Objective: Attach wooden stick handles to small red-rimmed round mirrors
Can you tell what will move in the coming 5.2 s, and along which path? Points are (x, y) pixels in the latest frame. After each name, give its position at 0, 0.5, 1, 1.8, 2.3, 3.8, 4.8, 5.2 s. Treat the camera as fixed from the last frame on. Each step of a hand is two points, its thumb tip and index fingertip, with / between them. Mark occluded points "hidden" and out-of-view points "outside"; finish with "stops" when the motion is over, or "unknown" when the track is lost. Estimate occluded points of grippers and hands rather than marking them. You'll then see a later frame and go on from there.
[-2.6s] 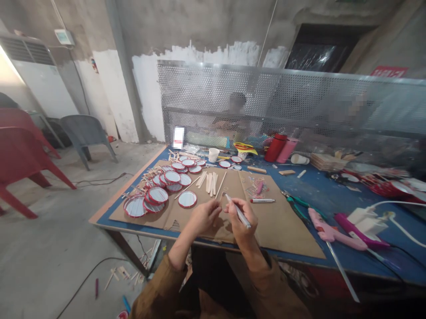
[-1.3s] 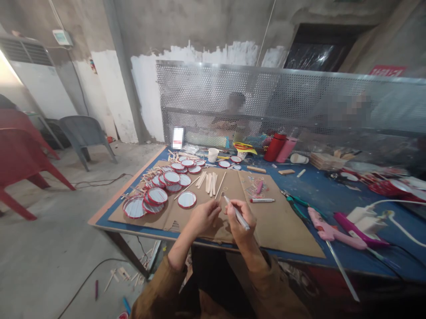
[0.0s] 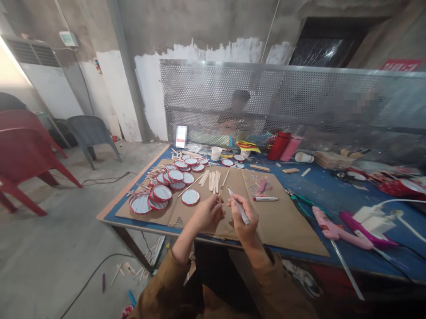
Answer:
right hand: (233, 204)/(232, 197) (233, 203)/(232, 200) (234, 203)/(233, 200) (234, 203)/(234, 200) (234, 203)/(234, 199) (236, 203)/(236, 200) (240, 203)/(241, 200) (241, 203)/(241, 198)

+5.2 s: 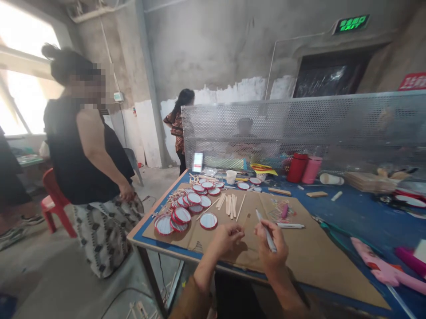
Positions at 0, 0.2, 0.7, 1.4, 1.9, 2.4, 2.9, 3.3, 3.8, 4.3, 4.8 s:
white marker pen: (266, 232) (265, 230) (270, 231) (274, 228) (273, 228) (270, 230) (261, 239) (257, 236) stops
right hand: (260, 227)/(260, 223) (259, 227)/(259, 222) (263, 223)/(263, 221) (270, 222)/(270, 225) (267, 220)/(268, 223) (268, 223)/(263, 226) (258, 230)/(257, 231) (253, 231)/(253, 228) stops

